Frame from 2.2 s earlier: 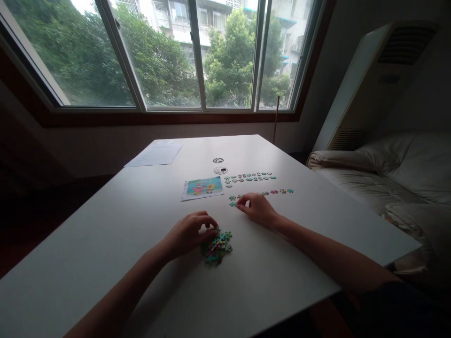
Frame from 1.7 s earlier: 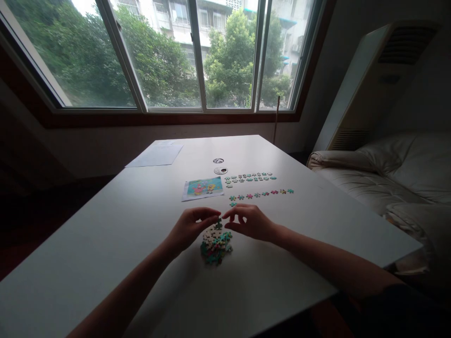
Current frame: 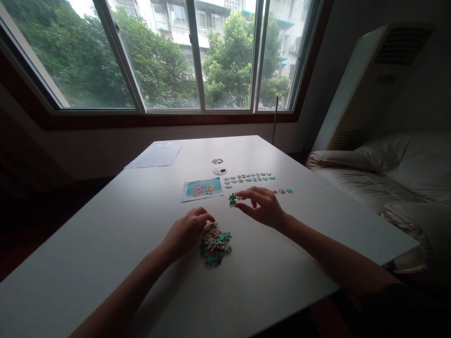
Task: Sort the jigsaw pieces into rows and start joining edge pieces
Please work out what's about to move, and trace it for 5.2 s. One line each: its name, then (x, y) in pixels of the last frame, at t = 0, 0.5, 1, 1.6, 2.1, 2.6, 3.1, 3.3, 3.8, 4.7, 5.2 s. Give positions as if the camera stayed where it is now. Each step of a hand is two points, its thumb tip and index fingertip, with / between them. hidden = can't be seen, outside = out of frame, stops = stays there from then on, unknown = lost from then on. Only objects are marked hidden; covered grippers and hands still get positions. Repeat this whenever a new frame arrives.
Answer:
green edge jigsaw piece: (233, 199) (235, 185) stops
teal green jigsaw piece: hidden hidden hidden (211, 225) (221, 216) (223, 219) (238, 195) (244, 190) (244, 189) (245, 204) (244, 204)
left hand: (204, 224)/(215, 223) (207, 224)/(213, 225) (207, 224)/(211, 225) (210, 223)/(212, 225) (216, 216)/(217, 221) (220, 219)/(220, 224) (211, 218)/(213, 220) stops
right hand: (237, 207)/(236, 197) (239, 188)/(239, 185) (237, 187)/(237, 186) (238, 200)/(236, 199) (230, 221)/(229, 216) (231, 221)/(229, 217) (246, 198)/(243, 197) (251, 192)/(249, 191) (250, 192)/(249, 190) (248, 205)/(249, 204) (237, 233)/(231, 227)

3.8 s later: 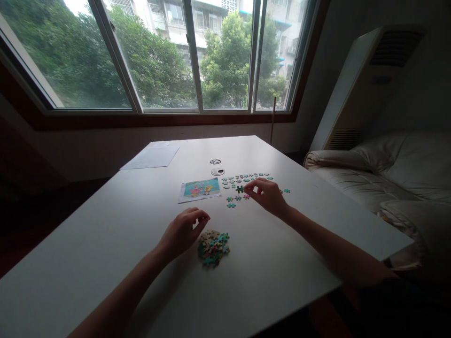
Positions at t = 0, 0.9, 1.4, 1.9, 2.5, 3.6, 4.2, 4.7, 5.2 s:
teal green jigsaw piece: (240, 190) (241, 204) stops
yellow-green jigsaw piece: hidden hidden hidden (225, 236) (224, 224) (222, 219) (234, 198) (235, 198) (238, 196)
left hand: (206, 220)/(209, 222) (206, 221)/(208, 222) (206, 221)/(208, 223) (210, 223)/(213, 226) (216, 228)/(218, 224) (215, 223)/(217, 223) (207, 221)/(208, 220) stops
right hand: (246, 192)/(245, 190) (245, 205)/(245, 205) (234, 233)/(227, 227) (231, 236)/(228, 236) (232, 219)/(231, 218) (230, 220)/(227, 217) (244, 200)/(241, 198) (243, 200)/(241, 198) (245, 196)/(244, 196)

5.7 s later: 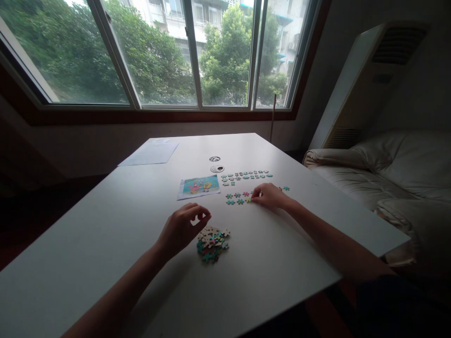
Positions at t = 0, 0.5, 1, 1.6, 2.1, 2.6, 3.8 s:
teal jigsaw piece: hidden hidden (224, 231) (223, 216) (221, 212) (228, 203) (256, 195)
left hand: (207, 217)/(209, 218) (207, 217)/(208, 218) (210, 219)/(210, 221) (221, 221)/(219, 225) (221, 217)/(219, 222) (218, 218)/(216, 223) (204, 223)/(207, 225)
right hand: (253, 200)/(253, 200) (240, 216)/(238, 215) (230, 236)/(226, 231) (227, 213)/(228, 216) (230, 215)/(228, 212) (237, 204)/(235, 204) (262, 194)/(262, 195)

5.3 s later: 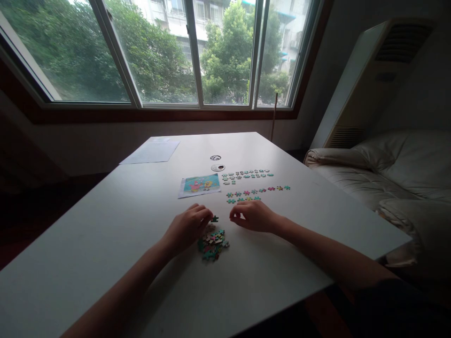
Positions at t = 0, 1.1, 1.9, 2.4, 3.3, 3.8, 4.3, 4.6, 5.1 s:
teal edge jigsaw piece: (214, 219) (228, 206) (240, 190) (238, 183) stops
dark green jigsaw piece: hidden hidden hidden (211, 223) (209, 220) (221, 218) (223, 223) (231, 207) (241, 194)
left hand: (211, 218)/(212, 221) (210, 214)/(216, 211) (206, 222)/(212, 224) (206, 222)/(210, 223) (204, 219)/(206, 223) (215, 216)/(215, 221) (220, 220)/(219, 225) (210, 218)/(209, 222) (201, 222)/(203, 225)
right hand: (235, 219)/(233, 219) (235, 211)/(232, 204) (246, 195)/(244, 189) (243, 186)/(242, 183) (242, 183)/(242, 181) (233, 219)/(230, 214) (231, 224)/(230, 224) (240, 209)/(238, 208) (250, 196)/(249, 196)

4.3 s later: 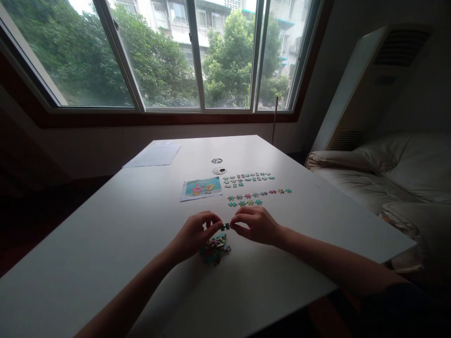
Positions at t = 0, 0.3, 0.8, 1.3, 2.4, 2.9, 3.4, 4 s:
dark green jigsaw piece: (225, 226) (233, 210) (243, 198) (263, 194) (266, 201) stops
dark teal jigsaw piece: hidden hidden hidden hidden hidden (212, 233) (215, 227) (227, 233)
left hand: (223, 224)/(222, 228) (213, 222)/(212, 225) (204, 226)/(205, 228) (203, 228)/(205, 231) (208, 232)/(212, 236) (210, 232)/(212, 235) (210, 226)/(211, 230) (220, 230)/(221, 236)
right hand: (234, 228)/(233, 227) (243, 212)/(241, 212) (252, 200)/(251, 200) (266, 195)/(266, 196) (262, 202)/(262, 203) (246, 224)/(244, 225) (241, 228)/(238, 228) (235, 232)/(232, 230)

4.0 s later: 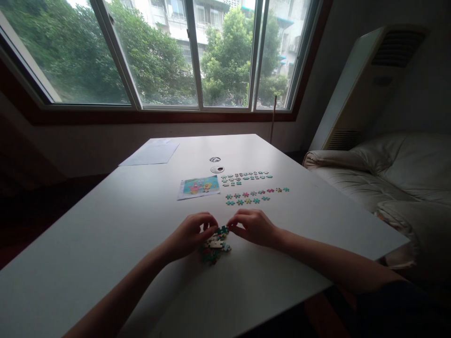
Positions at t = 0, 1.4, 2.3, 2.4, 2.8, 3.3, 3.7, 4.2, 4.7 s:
dark teal jigsaw piece: (223, 230) (251, 185) (252, 186) (255, 191) (274, 194) (274, 198) stops
left hand: (217, 228)/(217, 234) (207, 227)/(209, 231) (208, 229)/(210, 233) (207, 228)/(209, 232) (207, 228)/(208, 232) (207, 230)/(217, 233) (207, 224)/(212, 226) (208, 224)/(216, 226) (212, 227)/(212, 223)
right hand: (231, 229)/(229, 228) (259, 187)/(257, 186) (260, 188)/(258, 187) (263, 190)/(261, 191) (278, 195)/(279, 195) (281, 197)/(280, 197) (257, 204)/(256, 204) (228, 236)/(220, 231) (228, 237)/(222, 232)

